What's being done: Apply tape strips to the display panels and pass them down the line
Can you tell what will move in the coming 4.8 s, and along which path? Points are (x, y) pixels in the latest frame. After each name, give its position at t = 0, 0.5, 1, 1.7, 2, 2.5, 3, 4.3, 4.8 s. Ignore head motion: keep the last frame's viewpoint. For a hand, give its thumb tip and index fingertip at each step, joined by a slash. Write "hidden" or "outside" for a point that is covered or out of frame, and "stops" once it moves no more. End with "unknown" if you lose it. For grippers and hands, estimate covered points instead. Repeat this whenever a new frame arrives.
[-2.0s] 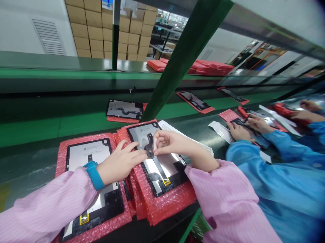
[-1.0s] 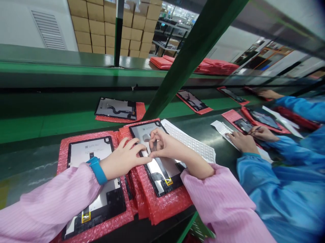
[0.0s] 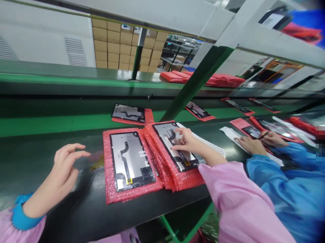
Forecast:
display panel on red bubble bag: (175, 146) (175, 146) (175, 146) (175, 146) (175, 146) (169, 143) (128, 156) (124, 159) (124, 159)
display panel on red bubble bag: (129, 113) (129, 113) (129, 113) (129, 113) (129, 113) (129, 113) (129, 113) (38, 139) (20, 193)
left hand: (74, 167)/(88, 157) (63, 200)/(75, 191) (104, 188)/(111, 179) (142, 204)/(135, 214) (167, 179)/(170, 197) (170, 150)/(165, 140) (114, 175)/(116, 156) unknown
right hand: (171, 148)/(174, 133) (134, 190)/(134, 189) (134, 192)/(135, 192) (186, 182)/(183, 181) (189, 178)/(183, 174) (172, 178)/(165, 173) (140, 199)/(129, 192) (31, 153)/(36, 152) (33, 183)/(44, 183)

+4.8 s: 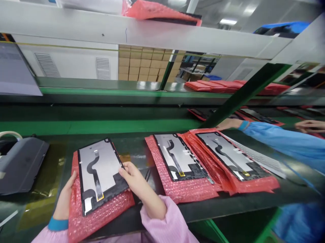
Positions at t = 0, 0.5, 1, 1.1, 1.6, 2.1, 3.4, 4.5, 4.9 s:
display panel on red bubble bag: (101, 175) (97, 191) (90, 187) (95, 186) (97, 185) (97, 178) stops
black tweezers: (146, 178) (146, 178) (146, 178) (146, 178) (143, 191) (142, 166) (138, 167) (137, 169) (119, 180)
yellow tape piece: hidden hidden hidden hidden hidden hidden hidden (135, 168) (125, 182)
left hand: (84, 174)/(92, 167) (89, 185)/(89, 173) (76, 183)/(80, 172) (82, 184)/(84, 174) (87, 177)/(83, 168) (96, 215)/(102, 188) (102, 209)/(104, 184) (103, 209)/(103, 185) (95, 202)/(100, 195)
right hand: (116, 167)/(118, 170) (133, 175)/(132, 167) (152, 177)/(140, 168) (158, 181)/(145, 174) (153, 187)/(146, 191) (142, 168)/(146, 169) (140, 166)/(147, 172) (141, 166)/(148, 173) (133, 179)/(141, 186)

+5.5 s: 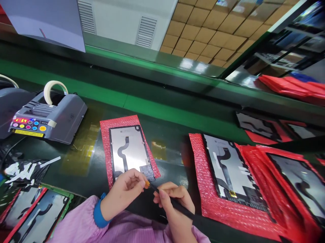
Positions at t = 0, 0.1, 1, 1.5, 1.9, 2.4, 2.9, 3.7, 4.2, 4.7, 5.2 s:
black tweezers: (172, 200) (171, 201) (150, 190) (150, 190) (150, 190) (157, 191) (157, 192) (155, 192) (156, 194) (145, 171) (138, 149)
yellow tape piece: (146, 184) (146, 184) (128, 180) stops
white tape strip: hidden hidden (53, 124) (53, 124) (53, 124) (53, 124) (53, 124) (53, 124) (30, 146) (126, 167) (125, 154)
left hand: (147, 182)/(144, 185) (146, 181)/(145, 186) (125, 190)/(130, 176) (125, 190)/(130, 176) (125, 190)/(130, 177) (126, 189)/(132, 183) (26, 153)/(45, 152) (41, 141)/(47, 130) (22, 149)/(31, 155) (122, 177)/(127, 176) (124, 182)/(128, 175)
right hand: (160, 189)/(168, 200) (158, 190)/(166, 201) (137, 181)/(143, 191) (137, 180)/(144, 191) (136, 180)/(141, 190) (142, 179)/(146, 186) (142, 182)/(145, 187) (139, 183)/(143, 188) (147, 183)/(141, 182) (129, 173)/(138, 167) (124, 152)/(137, 149)

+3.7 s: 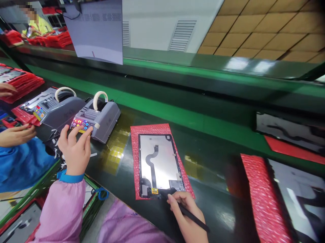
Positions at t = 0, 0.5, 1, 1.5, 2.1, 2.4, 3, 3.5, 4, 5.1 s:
display panel on red bubble bag: (160, 164) (160, 164) (160, 164) (160, 164) (160, 164) (160, 164) (164, 104) (151, 88) stops
display panel: (292, 130) (292, 130) (292, 130) (292, 130) (292, 130) (292, 130) (292, 130) (249, 102) (249, 101) (202, 115)
red bubble bag: (300, 146) (300, 146) (300, 146) (300, 146) (300, 146) (300, 146) (300, 146) (279, 109) (278, 113) (184, 149)
black tweezers: (188, 214) (190, 217) (178, 187) (170, 160) (159, 157) (171, 145) (214, 188) (212, 186) (230, 189) (224, 121)
white tape strip: (96, 126) (80, 140) (156, 176) (155, 162) (150, 161) (148, 162) hidden hidden hidden hidden
left hand: (89, 138)/(93, 130) (77, 142)/(80, 147) (152, 185)/(156, 186) (151, 191)/(156, 185) (146, 186)/(154, 181) (149, 190)/(154, 180) (179, 118)/(171, 106) (245, 128)/(246, 120) (225, 128)/(227, 121) (156, 169)/(168, 164)
right hand: (169, 197)/(172, 204) (178, 201)/(170, 196) (161, 183)/(170, 180) (155, 160)/(169, 160) (147, 159)/(157, 157) (165, 141)/(173, 143) (206, 180)/(207, 178) (207, 181)/(204, 178) (221, 182)/(217, 180) (213, 114)/(224, 122)

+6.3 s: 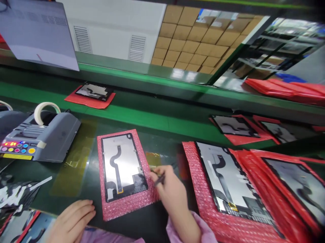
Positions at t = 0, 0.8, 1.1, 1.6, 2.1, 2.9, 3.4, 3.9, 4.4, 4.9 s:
black tweezers: (159, 180) (177, 175) (171, 185) (145, 196) (142, 196) (158, 200) (159, 200) (158, 200) (159, 200) (134, 170)
yellow tape piece: hidden (159, 165) (145, 178) (120, 192) stops
white tape strip: hidden hidden hidden (42, 145) (42, 145) (42, 145) (42, 145) (40, 148) (22, 170) (117, 186)
left hand: (81, 223)/(96, 216) (117, 200)/(122, 180) (116, 202)/(119, 184) (117, 203)/(120, 186) (117, 202)/(121, 185) (42, 169)/(57, 169) (20, 156)/(25, 169) (29, 152)/(25, 160) (31, 170)/(28, 180) (114, 199)/(121, 186)
right hand: (150, 172)/(157, 176) (166, 165)/(171, 172) (158, 176)/(164, 184) (130, 189)/(136, 198) (127, 189)/(133, 199) (147, 187)/(143, 191) (149, 188)/(143, 192) (148, 189)/(143, 195) (148, 189)/(143, 194) (115, 176)/(128, 173)

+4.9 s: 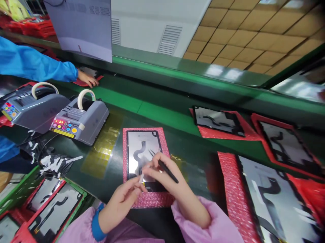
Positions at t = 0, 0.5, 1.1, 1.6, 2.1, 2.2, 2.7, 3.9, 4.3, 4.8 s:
display panel: (145, 157) (145, 157) (147, 156) (152, 86) (147, 84) stops
red bubble bag: (147, 166) (147, 166) (151, 161) (159, 89) (151, 89) stops
display panel on red bubble bag: (218, 122) (218, 122) (204, 111) (200, 103) (177, 135) (168, 144) (150, 169) (146, 165) stops
black tweezers: (165, 167) (147, 149) hidden hidden (187, 155) (236, 176) (213, 197) (177, 216) (169, 212) (168, 211)
white tape strip: (142, 178) (135, 158) hidden hidden hidden hidden hidden hidden hidden hidden
yellow tape piece: hidden hidden hidden hidden hidden hidden (187, 175) (142, 194) stops
left hand: (138, 189)/(144, 178) (130, 173)/(137, 165) (142, 188)/(154, 173) (169, 106)/(164, 102) (172, 136)/(165, 130) (161, 147)/(157, 139) (127, 174)/(114, 152) (134, 199)/(142, 189) (135, 201)/(142, 191) (135, 201)/(142, 191)
right hand: (144, 168)/(156, 168) (133, 152)/(143, 152) (213, 127)/(204, 125) (214, 112)/(213, 107) (169, 153)/(185, 152) (210, 156)/(204, 161) (198, 180)/(202, 187) (159, 203)/(166, 213) (151, 201)/(156, 210) (150, 200)/(156, 208)

